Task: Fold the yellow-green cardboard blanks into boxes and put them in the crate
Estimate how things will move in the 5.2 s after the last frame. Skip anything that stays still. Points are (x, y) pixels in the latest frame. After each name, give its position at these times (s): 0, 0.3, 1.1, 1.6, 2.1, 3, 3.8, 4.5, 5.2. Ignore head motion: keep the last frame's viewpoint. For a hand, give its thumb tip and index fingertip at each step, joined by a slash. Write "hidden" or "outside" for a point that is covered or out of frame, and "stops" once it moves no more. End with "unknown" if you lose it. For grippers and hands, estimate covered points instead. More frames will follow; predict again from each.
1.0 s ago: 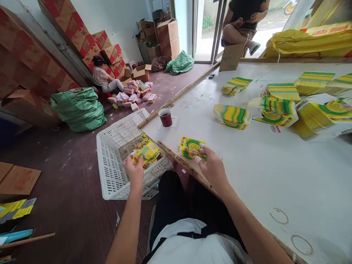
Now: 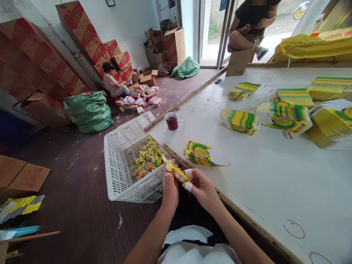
yellow-green cardboard box: (176, 171) (180, 172) (189, 181) (193, 181) (189, 179) (189, 176) (160, 172) (147, 171) (147, 171)
left hand: (168, 168)/(176, 167) (162, 167)/(168, 161) (201, 193)/(186, 167) (197, 190)/(188, 174) (192, 183)/(181, 165) (185, 171)/(179, 165) unknown
right hand: (179, 183)/(183, 177) (198, 175)/(192, 177) (195, 170)/(190, 174) (193, 176)/(187, 171) (193, 180)/(184, 169) (199, 179)/(195, 161) (206, 160)/(205, 149) (211, 159)/(208, 151) (209, 160)/(209, 150)

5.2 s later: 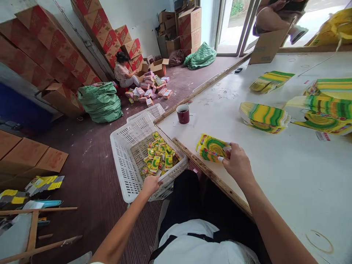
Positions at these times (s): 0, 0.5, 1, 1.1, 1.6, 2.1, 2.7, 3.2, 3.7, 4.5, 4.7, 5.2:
yellow-green cardboard box: (212, 148) (188, 164) (184, 185) (185, 185) (183, 198) (193, 219) (188, 212) (197, 219) (197, 212) (204, 218) (205, 211) (202, 196)
left hand: (161, 182)/(158, 180) (174, 171)/(183, 156) (168, 169)/(180, 173) (167, 171)/(182, 174) (159, 184)/(181, 187) (183, 201)/(188, 196) (173, 201)/(170, 187) (208, 239)/(199, 204) (206, 222)/(192, 196) (212, 225)/(199, 194) (212, 221)/(199, 190) (207, 206)/(196, 188)
right hand: (222, 157)/(223, 147) (201, 170)/(208, 158) (185, 199)/(188, 188) (187, 201)/(189, 191) (182, 218)/(189, 202) (196, 228)/(195, 213) (206, 215)/(196, 215) (211, 225)/(199, 219) (210, 226)/(216, 211) (207, 219)/(200, 211) (214, 209)/(207, 202) (214, 201)/(203, 196)

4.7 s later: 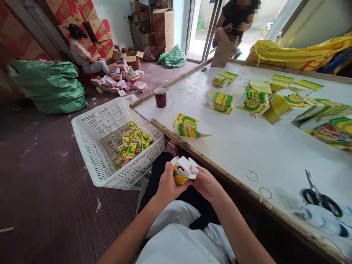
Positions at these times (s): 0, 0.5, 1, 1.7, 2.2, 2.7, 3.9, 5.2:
yellow-green cardboard box: (183, 172) (180, 162) (179, 166) (180, 156) (180, 154) (178, 153) hidden hidden
yellow-green cardboard box: (186, 125) (186, 125) (186, 125) (186, 125) (186, 125) (186, 125) (187, 124) (178, 156)
left hand: (189, 181)/(177, 159) (184, 172)/(174, 159) (181, 177)/(180, 157) (180, 165)/(177, 147) (182, 163)/(177, 146) (175, 151)/(168, 150) (158, 148)/(154, 148) (189, 167)/(180, 152)
right hand: (190, 165)/(184, 165) (190, 159)/(180, 161) (182, 167)/(175, 157) (189, 158)/(183, 156) (186, 160)/(180, 152) (188, 156)/(186, 141) (198, 132)/(198, 123) (191, 154)/(182, 155)

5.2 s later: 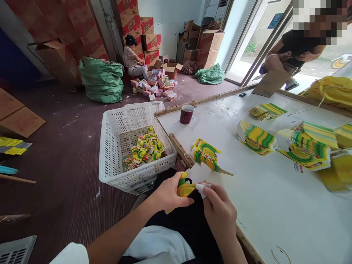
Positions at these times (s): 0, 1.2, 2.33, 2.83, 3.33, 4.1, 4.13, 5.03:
yellow-green cardboard box: (186, 186) (193, 195) (192, 182) (190, 185) (192, 185) (195, 188) (195, 189) (184, 186)
left hand: (195, 206)/(190, 181) (191, 218)/(195, 193) (192, 194)/(180, 165) (187, 185)/(179, 177) (190, 185)/(183, 181) (188, 182)/(181, 184) (188, 183)/(181, 184) (184, 177)/(179, 173)
right hand: (202, 191)/(191, 189) (186, 193)/(187, 176) (196, 189)/(202, 171) (208, 181)/(194, 173) unknown

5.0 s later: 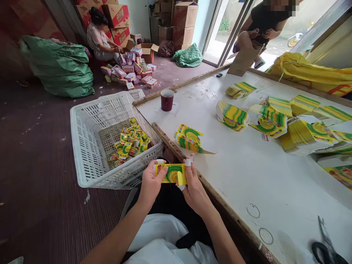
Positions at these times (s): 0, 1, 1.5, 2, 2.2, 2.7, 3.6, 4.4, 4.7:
yellow-green cardboard box: (171, 174) (171, 173) (176, 172) (123, 148) hidden hidden hidden hidden hidden
yellow-green cardboard box: (189, 137) (189, 137) (189, 137) (189, 137) (189, 136) (150, 167) (165, 197) (177, 188) (180, 185)
left hand: (169, 166)/(164, 163) (168, 166)/(161, 163) (173, 168)/(166, 165) (129, 150)/(113, 145) (143, 156)/(134, 152) (142, 158)/(157, 158) (174, 215)/(168, 173) (181, 199)/(175, 175) (174, 192)/(176, 179)
right hand: (178, 179)/(188, 158) (181, 180)/(173, 177) (188, 168)/(187, 155) (199, 145)/(199, 135) (199, 145)/(199, 136) (156, 186)/(162, 172) (183, 194)/(172, 200) (194, 184)/(176, 177) (186, 188)/(184, 180)

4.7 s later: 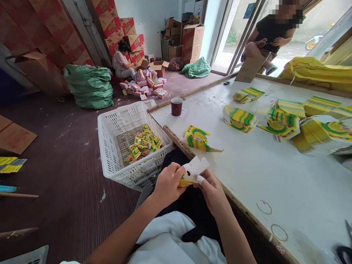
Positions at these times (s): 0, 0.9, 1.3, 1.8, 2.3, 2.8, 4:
yellow-green cardboard box: (189, 175) (187, 168) (184, 162) (181, 160) (175, 159) (172, 164) (169, 156)
left hand: (184, 183)/(185, 170) (180, 171)/(188, 166) (176, 168)/(184, 162) (176, 166)/(182, 157) (171, 172)/(173, 158) (174, 172)/(170, 153) (167, 155)/(163, 155)
right hand: (194, 175)/(192, 170) (194, 177)/(191, 179) (192, 169)/(189, 171) (186, 167)/(187, 171) (177, 158)/(175, 160) (174, 166)/(171, 153) (177, 161)/(179, 145)

